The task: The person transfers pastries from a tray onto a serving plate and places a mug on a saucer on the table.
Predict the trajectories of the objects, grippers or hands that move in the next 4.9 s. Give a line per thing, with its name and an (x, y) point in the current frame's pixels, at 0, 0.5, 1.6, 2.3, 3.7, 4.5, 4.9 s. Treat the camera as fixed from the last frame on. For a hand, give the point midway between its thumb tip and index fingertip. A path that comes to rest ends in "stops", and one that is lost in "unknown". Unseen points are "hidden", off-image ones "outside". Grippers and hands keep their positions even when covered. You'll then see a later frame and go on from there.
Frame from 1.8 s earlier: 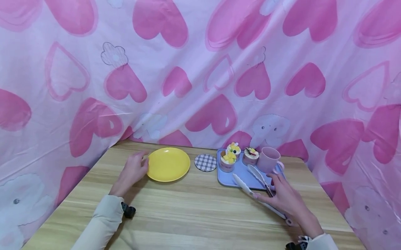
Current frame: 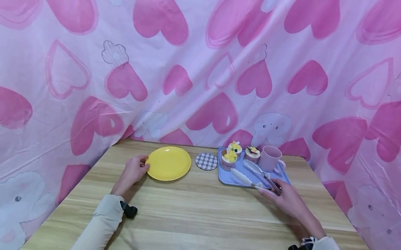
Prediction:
metal tongs with white tips: (263, 183) (257, 180) (249, 176) (249, 175) (248, 174) stops
right hand: (267, 186) (261, 181) (252, 177) (251, 178) (252, 176) (251, 179) (248, 178)

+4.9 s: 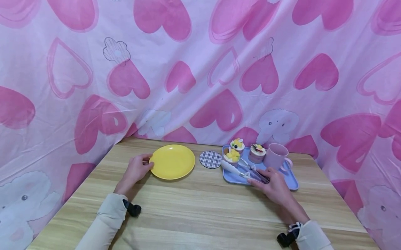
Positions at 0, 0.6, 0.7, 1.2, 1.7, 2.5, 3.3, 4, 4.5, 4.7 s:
metal tongs with white tips: (251, 173) (247, 173) (245, 173) (239, 174) (228, 172) (214, 170) (209, 172) (199, 167) (192, 164) (192, 165)
cupcake with mango chunks: (232, 158) (228, 159) (227, 159) (220, 159) (211, 161) (198, 159) (201, 163) (191, 158) (178, 154) (178, 154)
right hand: (254, 177) (249, 176) (248, 176) (242, 176) (230, 176) (217, 174) (212, 174) (200, 167) (193, 166) (195, 167)

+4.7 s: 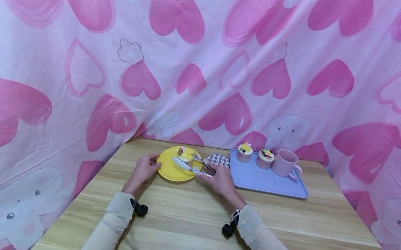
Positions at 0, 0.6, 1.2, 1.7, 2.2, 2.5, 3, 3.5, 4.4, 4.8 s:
metal tongs with white tips: (199, 167) (206, 171) (214, 171) (226, 172) (230, 171) (236, 167) (247, 164) (255, 163) (256, 165) (256, 166)
right hand: (202, 170) (210, 174) (218, 175) (229, 174) (233, 173) (239, 169) (250, 166) (258, 167) (260, 167) (258, 172)

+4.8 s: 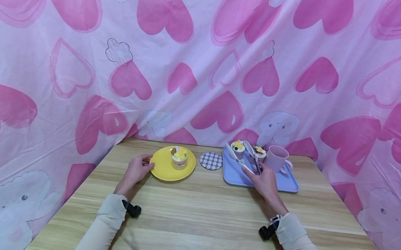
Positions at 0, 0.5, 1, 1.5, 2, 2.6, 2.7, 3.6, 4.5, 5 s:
metal tongs with white tips: (248, 162) (247, 164) (247, 165) (247, 166) (247, 165) (247, 165) (246, 165) (238, 166) (231, 167) (224, 169)
cupcake with blueberry and yellow fruit: (238, 149) (237, 149) (234, 150) (234, 150) (235, 149) (232, 148) (232, 148) (224, 148) (214, 151) (206, 154)
right hand: (250, 168) (249, 172) (248, 175) (250, 172) (248, 171) (249, 169) (248, 169) (240, 169) (232, 171) (227, 173)

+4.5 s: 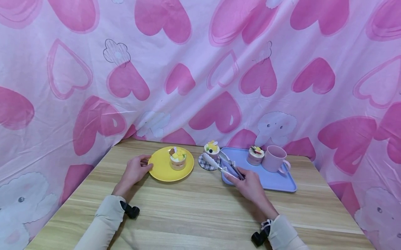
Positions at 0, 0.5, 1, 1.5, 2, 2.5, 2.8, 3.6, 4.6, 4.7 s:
metal tongs with white tips: (229, 167) (222, 169) (217, 172) (214, 173) (209, 173) (205, 170) (201, 171) (194, 178) stops
cupcake with mango chunks: (177, 160) (177, 160) (177, 160) (177, 160) (177, 160) (171, 158) (168, 158) (162, 154) stops
cupcake with blueberry and yellow fruit: (212, 151) (205, 154) (200, 157) (196, 158) (192, 158) (188, 155) (185, 158) (174, 165) stops
right hand: (230, 171) (225, 173) (221, 175) (218, 176) (213, 176) (207, 175) (205, 176) (195, 186) (195, 184) (197, 183)

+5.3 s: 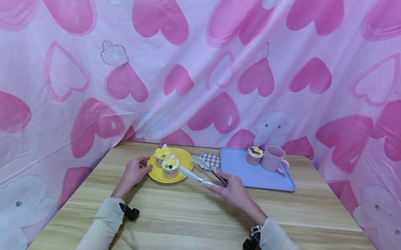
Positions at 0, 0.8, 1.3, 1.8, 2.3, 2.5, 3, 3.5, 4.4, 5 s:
metal tongs with white tips: (209, 176) (234, 175) (246, 174) (256, 177) (265, 179) (266, 180) (266, 179) (264, 177) (260, 171) (256, 168)
cupcake with chocolate topping: (254, 155) (254, 155) (254, 155) (254, 155) (254, 155) (254, 155) (254, 155) (252, 152) (246, 151) (244, 150)
right hand: (211, 179) (237, 177) (250, 177) (259, 181) (267, 185) (269, 187) (269, 190) (265, 188) (261, 177) (258, 177)

